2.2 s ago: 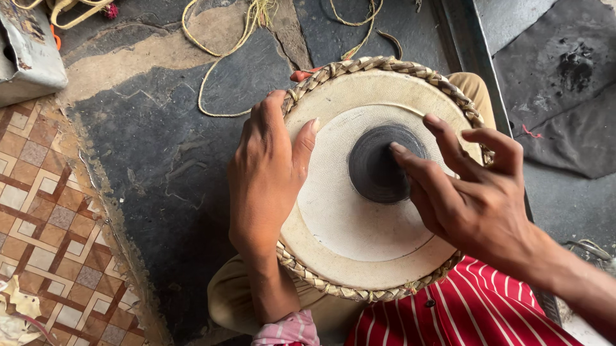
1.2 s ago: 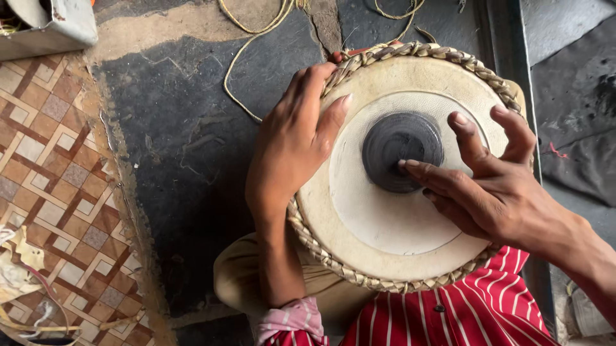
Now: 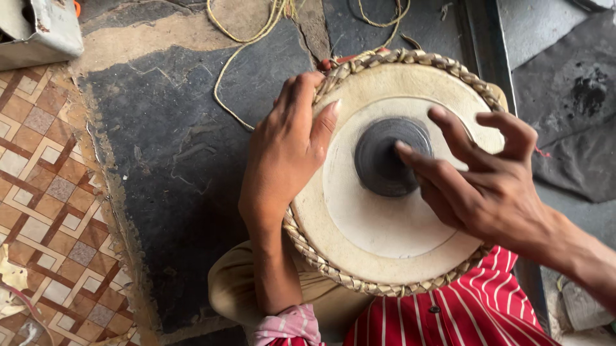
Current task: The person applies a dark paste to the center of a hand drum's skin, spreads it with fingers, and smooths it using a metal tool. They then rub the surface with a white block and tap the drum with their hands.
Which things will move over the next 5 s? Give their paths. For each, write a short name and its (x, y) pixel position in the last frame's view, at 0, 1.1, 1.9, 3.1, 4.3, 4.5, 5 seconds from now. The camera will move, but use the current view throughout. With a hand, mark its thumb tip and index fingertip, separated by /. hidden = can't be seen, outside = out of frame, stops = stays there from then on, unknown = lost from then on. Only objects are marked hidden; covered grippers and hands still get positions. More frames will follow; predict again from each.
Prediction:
left hand: (334, 103)/(319, 75) (335, 103)/(318, 75) (335, 103)/(318, 77) (330, 107)/(313, 80) (329, 101)/(322, 66) stops
right hand: (418, 177)/(398, 147) (408, 178)/(402, 162) (418, 176)/(397, 149) (412, 171)/(400, 137) (415, 209)/(388, 182) (407, 195)/(381, 174) (423, 197)/(400, 180)

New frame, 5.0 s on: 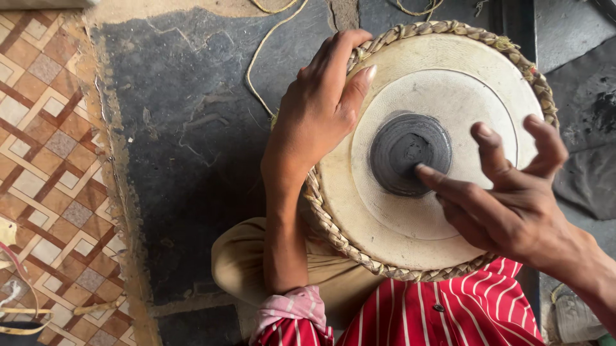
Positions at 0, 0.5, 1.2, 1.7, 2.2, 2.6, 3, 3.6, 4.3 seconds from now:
tabla drum with braided rim and black center: (430, 151) (431, 153) (430, 153) (431, 153) (431, 159) (439, 168) (452, 177) (434, 169) (405, 167)
left hand: (370, 68)/(364, 35) (370, 73)/(362, 41) (369, 75)/(361, 42) (367, 74)/(361, 42) (360, 77)/(360, 43) (368, 85)/(365, 48) (389, 97)/(384, 56) (356, 98)/(353, 55) (340, 109)/(325, 80)
right hand: (447, 191)/(427, 170) (439, 178)/(423, 149) (442, 187)/(422, 158) (443, 174)/(432, 146) (473, 258)/(484, 195) (457, 264)/(456, 203) (465, 263)/(480, 198) (512, 199)/(523, 197) (562, 33)/outside

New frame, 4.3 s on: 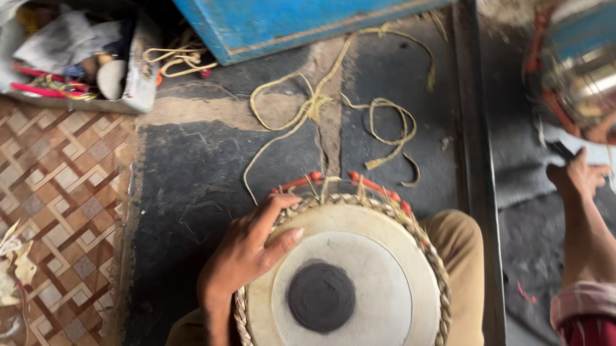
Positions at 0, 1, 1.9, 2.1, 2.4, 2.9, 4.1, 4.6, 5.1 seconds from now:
thin flexible metal scraper strip: (568, 157) hidden outside outside outside outside outside (289, 341) (308, 329)
left hand: (299, 229)/(294, 202) outside outside outside outside outside outside outside outside/(290, 345)

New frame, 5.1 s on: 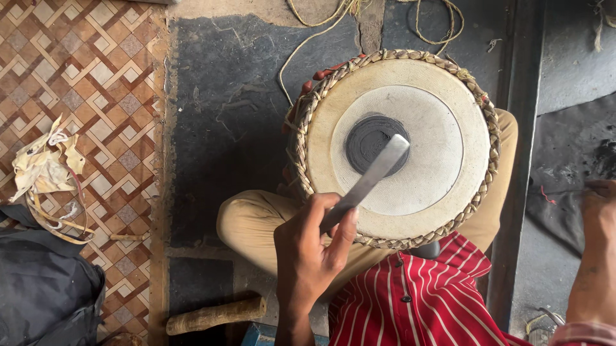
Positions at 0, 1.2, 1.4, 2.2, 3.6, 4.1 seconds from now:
thin flexible metal scraper strip: (358, 192) (404, 132) (407, 132) (395, 145) (391, 152) (395, 145)
left hand: (353, 212)/(341, 206) (334, 138)/(344, 116) (340, 135)/(350, 114) (328, 169)/(336, 145) (333, 199)/(335, 175) (337, 185)/(339, 162)
right hand: (588, 182)/(585, 176) (452, 174)/(454, 157) (452, 176)/(454, 157) (445, 178)/(441, 161) (443, 158)/(433, 148) (450, 159)/(442, 146)

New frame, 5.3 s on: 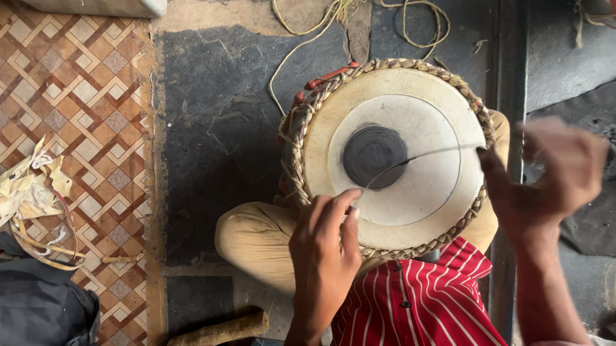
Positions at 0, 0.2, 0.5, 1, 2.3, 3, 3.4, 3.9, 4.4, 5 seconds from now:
thin flexible metal scraper strip: (409, 160) (488, 123) (502, 132) (502, 130) (279, 120) stops
left hand: (352, 213)/(354, 193) (384, 209)/(385, 194) (410, 221)/(408, 205) (400, 214)/(401, 192) (267, 84)/(263, 69) (361, 98)/(370, 66) (363, 96)/(370, 68) (365, 92)/(372, 66) stops
right hand: (478, 157)/(520, 131) (447, 185)/(534, 120) (439, 173)/(530, 114) (589, 137)/outside unknown

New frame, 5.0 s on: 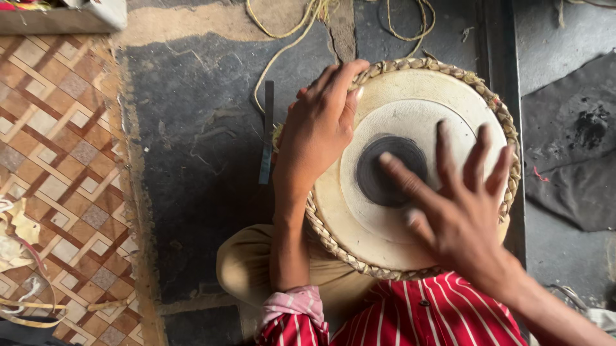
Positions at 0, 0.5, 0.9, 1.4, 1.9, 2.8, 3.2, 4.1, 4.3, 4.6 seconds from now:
tabla drum with braided rim and black center: (412, 169) (413, 168) (413, 168) (415, 167) (413, 168) (412, 161) (412, 160) (413, 152) stops
left hand: (357, 92)/(362, 63) (358, 90)/(362, 63) (359, 88)/(363, 61) (362, 86)/(366, 60) (358, 89)/(362, 64) (370, 104)/(350, 59) (371, 103)/(351, 57) (360, 80)/(312, 30) (371, 100)/(350, 54) (372, 101)/(351, 53)
right hand: (403, 223)/(391, 170) (408, 223)/(402, 170) (408, 221)/(399, 167) (411, 218)/(400, 170) (435, 216)/(439, 168) (424, 251)/(401, 192) (415, 253)/(404, 190) (458, 204)/(440, 170) (435, 250)/(414, 195) (428, 227)/(418, 176)

